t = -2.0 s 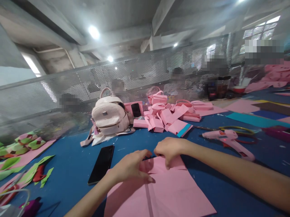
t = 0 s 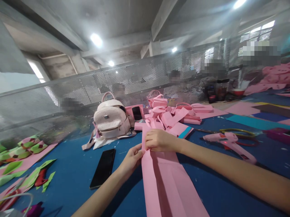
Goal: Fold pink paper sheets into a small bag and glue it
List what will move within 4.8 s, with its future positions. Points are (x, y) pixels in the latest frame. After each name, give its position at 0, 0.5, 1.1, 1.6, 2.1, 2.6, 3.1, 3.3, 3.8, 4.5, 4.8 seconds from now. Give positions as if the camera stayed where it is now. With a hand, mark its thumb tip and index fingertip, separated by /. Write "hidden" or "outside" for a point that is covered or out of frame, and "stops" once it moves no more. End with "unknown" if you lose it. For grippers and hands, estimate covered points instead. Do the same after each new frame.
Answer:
creased pink paper sheet: (162, 170) (170, 169) (169, 161) (164, 168) (164, 171) (165, 162) (167, 153) (167, 154) (164, 162) stops
left hand: (149, 149)/(152, 143) (150, 154)/(155, 145) (147, 148)/(151, 139) (143, 144)/(147, 141) (143, 144)/(148, 141) (143, 145)/(146, 136) (142, 145)/(146, 135) (143, 144)/(147, 135) (145, 142)/(146, 133) (149, 149)/(149, 141) (141, 142)/(149, 142)
right hand: (147, 147)/(147, 149) (146, 146)/(148, 146) (147, 141)/(147, 143) (145, 146)/(142, 150) (147, 146)/(141, 152) (141, 142)/(142, 144) (141, 143)/(144, 139) (142, 142)/(141, 137) (146, 132)/(147, 134) (146, 137)/(146, 140) (146, 136)/(146, 138)

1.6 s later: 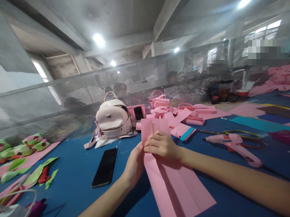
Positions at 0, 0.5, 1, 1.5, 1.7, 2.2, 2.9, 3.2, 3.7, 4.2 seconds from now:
creased pink paper sheet: (167, 169) (167, 172) (167, 162) (169, 154) (169, 154) (167, 162) (164, 160) (166, 161) (168, 161) (165, 164)
left hand: (145, 144)/(150, 141) (145, 144)/(150, 141) (146, 145)/(148, 136) (145, 145)/(148, 135) (145, 144)/(149, 135) (148, 142)/(149, 133) (151, 149)/(152, 141) (144, 142)/(151, 142) (147, 146)/(154, 151) (145, 146)/(150, 155)
right hand: (148, 146)/(145, 150) (149, 146)/(144, 152) (144, 142)/(145, 144) (144, 143)/(146, 139) (144, 142)/(144, 137) (149, 132)/(150, 134) (148, 137)/(149, 140) (149, 136)/(149, 138) (149, 139)/(148, 142) (148, 140)/(149, 142)

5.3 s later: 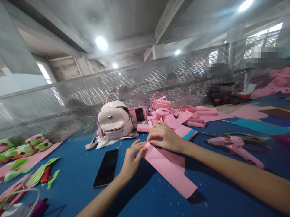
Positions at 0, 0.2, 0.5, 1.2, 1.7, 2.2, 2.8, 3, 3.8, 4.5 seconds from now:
creased pink paper sheet: (167, 165) (167, 165) (165, 164) (166, 165) (166, 165) (167, 162) (169, 164) (169, 165) (165, 163) (161, 162)
left hand: (147, 147)/(153, 145) (147, 147)/(153, 148) (146, 148)/(151, 155) (146, 149)/(154, 147) (147, 149)/(154, 148) (146, 148)/(153, 151) (149, 160)/(153, 150) (150, 160)/(152, 152) (145, 146)/(149, 149) (141, 142)/(143, 145)
right hand: (149, 141)/(149, 142) (149, 141)/(150, 143) (149, 142)/(148, 143) (148, 146)/(149, 146) (147, 147)/(150, 146) (149, 141)/(150, 141) (150, 143)/(151, 144) (150, 144)/(151, 145) (148, 139)/(150, 140) (150, 138)/(145, 127)

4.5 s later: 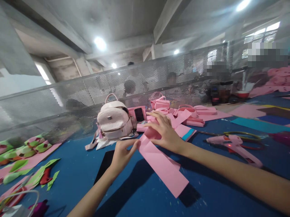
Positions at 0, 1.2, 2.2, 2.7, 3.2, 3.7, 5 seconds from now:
creased pink paper sheet: (160, 162) (158, 176) (145, 141) (151, 164) (153, 163) (153, 164) (152, 158)
left hand: (140, 142)/(142, 145) (141, 158)/(140, 152) (148, 171)/(157, 160) (164, 184)/(166, 165) (170, 183)/(168, 165) (168, 186)/(170, 178) (161, 195)/(169, 173)
right hand: (149, 138)/(144, 127) (145, 148)/(143, 148) (150, 133)/(150, 137) (166, 163)/(168, 161) (167, 163)/(168, 160) (167, 165)/(169, 161) (167, 164)/(173, 162)

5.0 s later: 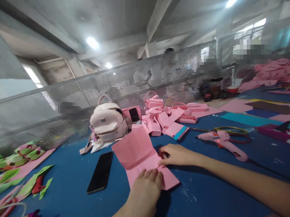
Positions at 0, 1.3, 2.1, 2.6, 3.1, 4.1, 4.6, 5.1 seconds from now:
creased pink paper sheet: (144, 159) (149, 167) (142, 149) (141, 144) (145, 137) (146, 135) (145, 135) (142, 135)
left hand: (153, 195)/(161, 172) (154, 157)/(148, 160) (151, 160)/(155, 166) (150, 160)/(155, 167) (145, 154)/(148, 159) (145, 151)/(151, 152) (146, 151)/(149, 156) (145, 152)/(150, 156)
right hand: (158, 163)/(165, 161) (160, 155)/(155, 151) (155, 154)/(155, 149) (156, 153)/(156, 147) (159, 152)/(158, 148) (160, 149)/(159, 151) (156, 150)/(156, 152) (157, 148)/(156, 149)

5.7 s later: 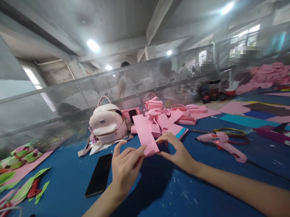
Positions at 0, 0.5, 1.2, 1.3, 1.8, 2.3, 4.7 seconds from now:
creased pink paper sheet: (145, 137) (149, 140) (150, 140) (150, 140) (150, 138) (146, 145) hidden
left hand: (141, 152)/(147, 146) (145, 156)/(151, 154) (146, 156)/(152, 156) (146, 156)/(153, 156) (145, 155)/(151, 155) (148, 176)/(154, 168) unknown
right hand: (157, 151)/(158, 144) (157, 157)/(159, 154) (159, 161)/(163, 156) (160, 159)/(163, 157) (159, 160)/(163, 155) (160, 152)/(156, 144) unknown

